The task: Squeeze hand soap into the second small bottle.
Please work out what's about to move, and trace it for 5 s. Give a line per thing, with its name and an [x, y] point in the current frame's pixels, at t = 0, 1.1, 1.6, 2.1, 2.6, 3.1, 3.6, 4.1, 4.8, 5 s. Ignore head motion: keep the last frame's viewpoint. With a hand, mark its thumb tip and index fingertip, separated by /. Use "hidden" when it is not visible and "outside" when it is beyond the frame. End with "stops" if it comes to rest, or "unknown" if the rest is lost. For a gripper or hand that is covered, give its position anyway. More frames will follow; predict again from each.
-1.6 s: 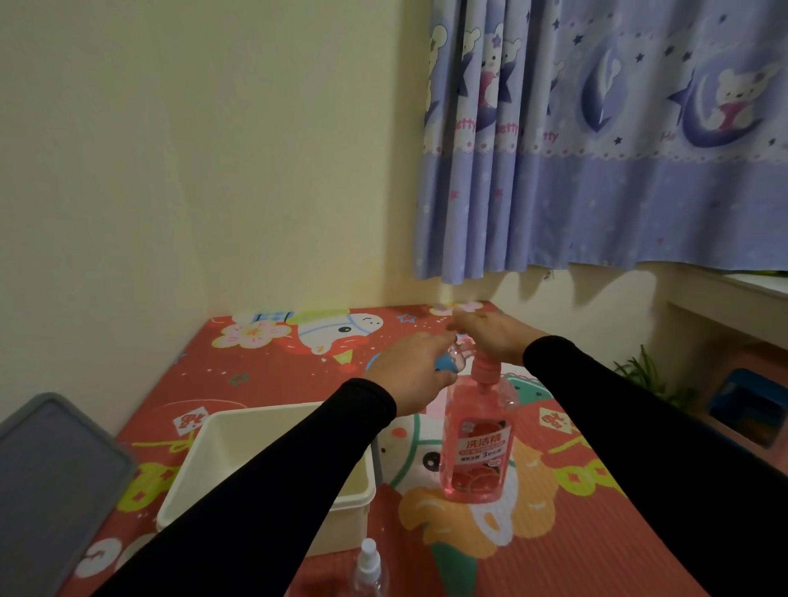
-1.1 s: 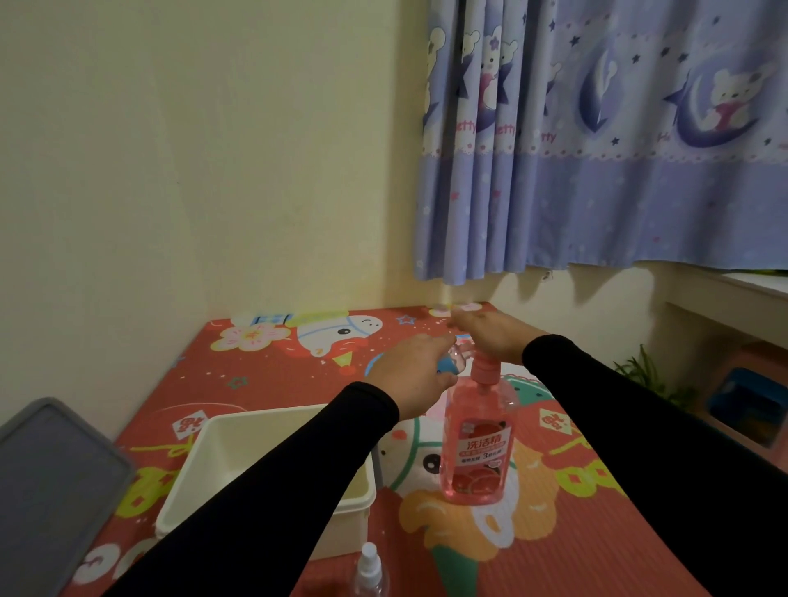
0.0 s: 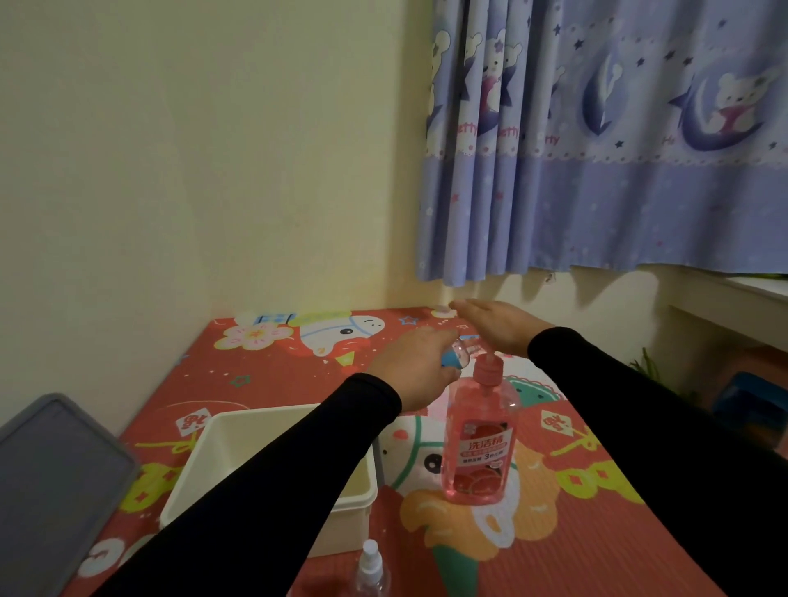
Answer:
left hand: [459, 362]/[456, 327] [460, 366]/[457, 337] [460, 365]/[457, 337] [459, 365]/[458, 336] [459, 367]/[457, 342] [459, 367]/[457, 344] [459, 368]/[457, 348] [459, 368]/[458, 342] [459, 370]/[456, 346] [458, 361]/[456, 338]
right hand: [457, 302]/[452, 308] [453, 317]/[446, 327] [454, 315]/[440, 328] [450, 316]/[439, 332] [455, 319]/[441, 330] [452, 316]/[438, 333] [452, 320]/[443, 334] [451, 319]/[440, 336] [449, 319]/[447, 331] [454, 307]/[448, 317]

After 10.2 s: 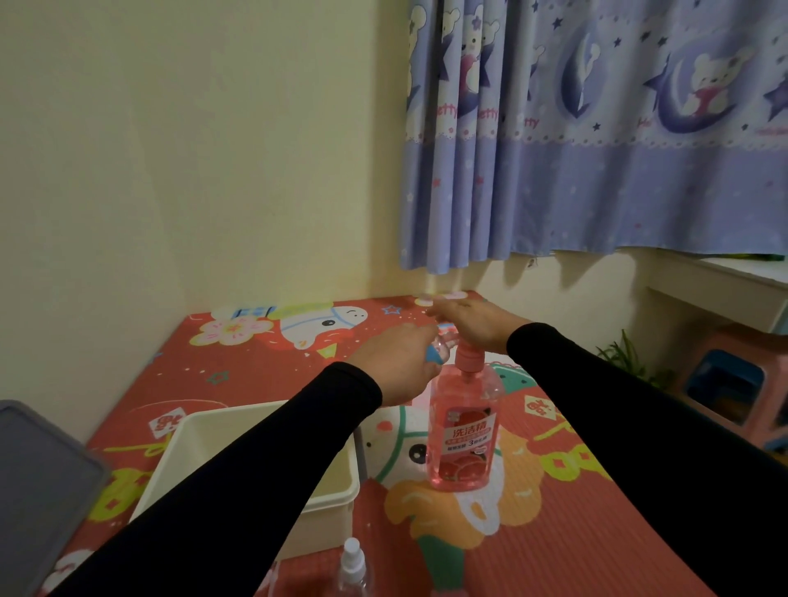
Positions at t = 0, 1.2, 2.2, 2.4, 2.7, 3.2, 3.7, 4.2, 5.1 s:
left hand: [440, 355]/[434, 336] [439, 351]/[435, 337] [440, 356]/[434, 340] [440, 355]/[433, 337] [440, 358]/[433, 342] [440, 358]/[435, 339] [441, 359]/[436, 339] [441, 359]/[443, 326] [441, 351]/[442, 316]

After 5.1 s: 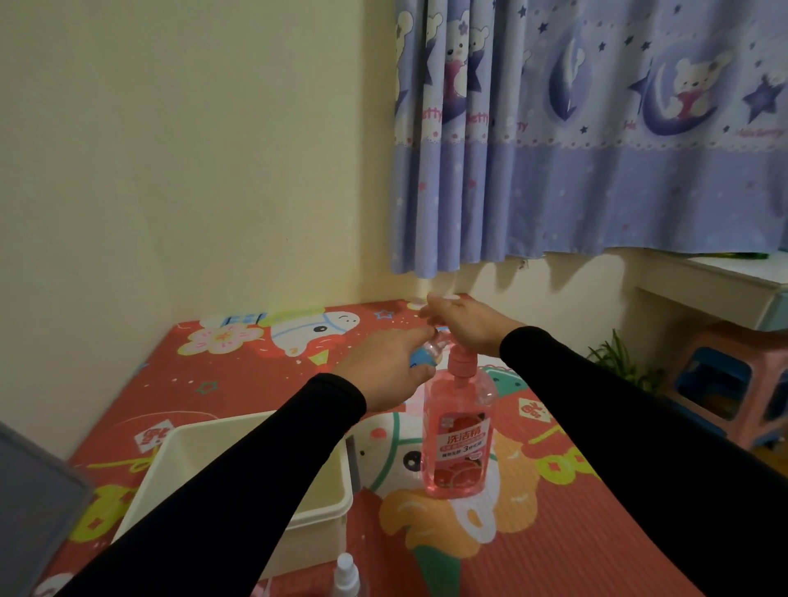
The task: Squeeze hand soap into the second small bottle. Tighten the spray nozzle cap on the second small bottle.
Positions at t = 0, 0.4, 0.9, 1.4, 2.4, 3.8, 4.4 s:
small clear bottle with blue label: [424, 356] [425, 352] [425, 353] [424, 353] [416, 359] [251, 501] [182, 573]
left hand: [434, 357]/[434, 321] [434, 354]/[435, 321] [435, 354]/[434, 316] [436, 355]/[433, 317] [430, 364]/[426, 330] [269, 475]/[253, 414] [205, 546]/[196, 475]
right hand: [429, 298]/[417, 317] [429, 288]/[418, 309] [428, 288]/[417, 309] [429, 285]/[420, 307] [436, 275]/[432, 298] [330, 503]/[326, 453] outside

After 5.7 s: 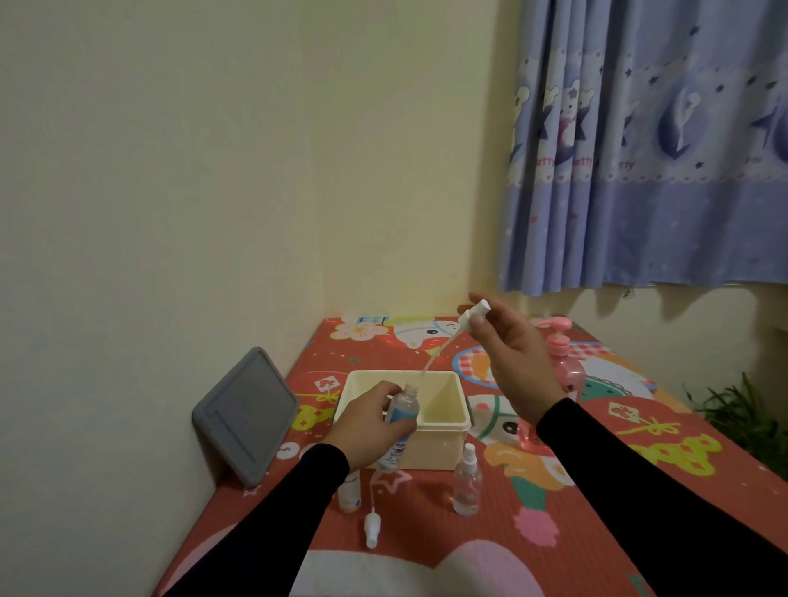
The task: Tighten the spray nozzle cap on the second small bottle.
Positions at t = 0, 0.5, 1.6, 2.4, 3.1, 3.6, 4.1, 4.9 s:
small clear bottle with blue label: [398, 428] [407, 422] [429, 425] [441, 419] [446, 411] [453, 417] [449, 415] [458, 416]
white spray nozzle cap with tube: [473, 315] [455, 337] [451, 368] [464, 360] [468, 358] [478, 364] [475, 359] [471, 355]
left hand: [415, 416]/[406, 392] [424, 414]/[414, 387] [445, 411]/[446, 393] [460, 401]/[460, 380] [464, 393]/[460, 369] [472, 402]/[468, 383] [468, 399]/[460, 377] [467, 396]/[478, 383]
right hand: [474, 316]/[466, 299] [453, 337]/[446, 321] [453, 368]/[437, 358] [462, 360]/[450, 362] [464, 347]/[448, 350] [451, 363]/[458, 372] [451, 361]/[475, 373] [467, 355]/[448, 351]

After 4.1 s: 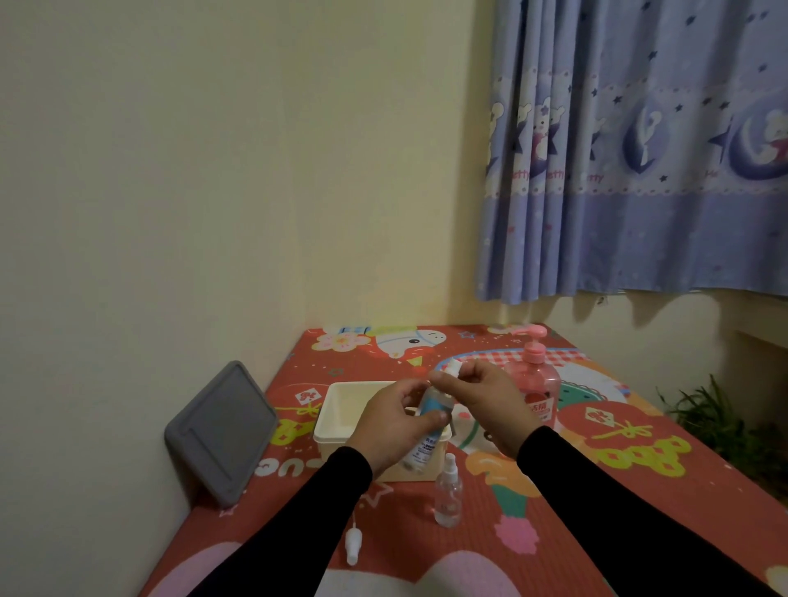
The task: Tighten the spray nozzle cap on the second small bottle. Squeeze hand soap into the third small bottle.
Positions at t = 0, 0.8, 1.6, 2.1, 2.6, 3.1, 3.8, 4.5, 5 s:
small clear bottle with blue label: [428, 426] [437, 427] [439, 424] [437, 414] [424, 422] [418, 443] [405, 489] [405, 496] [405, 496]
white spray nozzle cap with tube: [452, 369] [448, 366] [447, 365] [446, 366] [431, 375] [421, 395] [405, 452] stops
small bottle with white label: [337, 491] [337, 491] [337, 491] [337, 491] [337, 491] [337, 491] [337, 491] [345, 511] [365, 429]
left hand: [447, 410]/[439, 387] [445, 406]/[456, 393] [455, 406]/[446, 400] [451, 402]/[441, 399] [439, 408]/[424, 398] [432, 428]/[421, 403] [415, 475]/[410, 470] [352, 481]/[326, 461] [352, 433]/[344, 423]
right hand: [429, 372]/[453, 383] [444, 365]/[426, 362] [438, 367]/[430, 378] [434, 364]/[446, 384] [443, 366]/[434, 365] [466, 416]/[470, 393] [466, 458]/[472, 417] [460, 457]/[466, 415] [491, 396]/[495, 367]

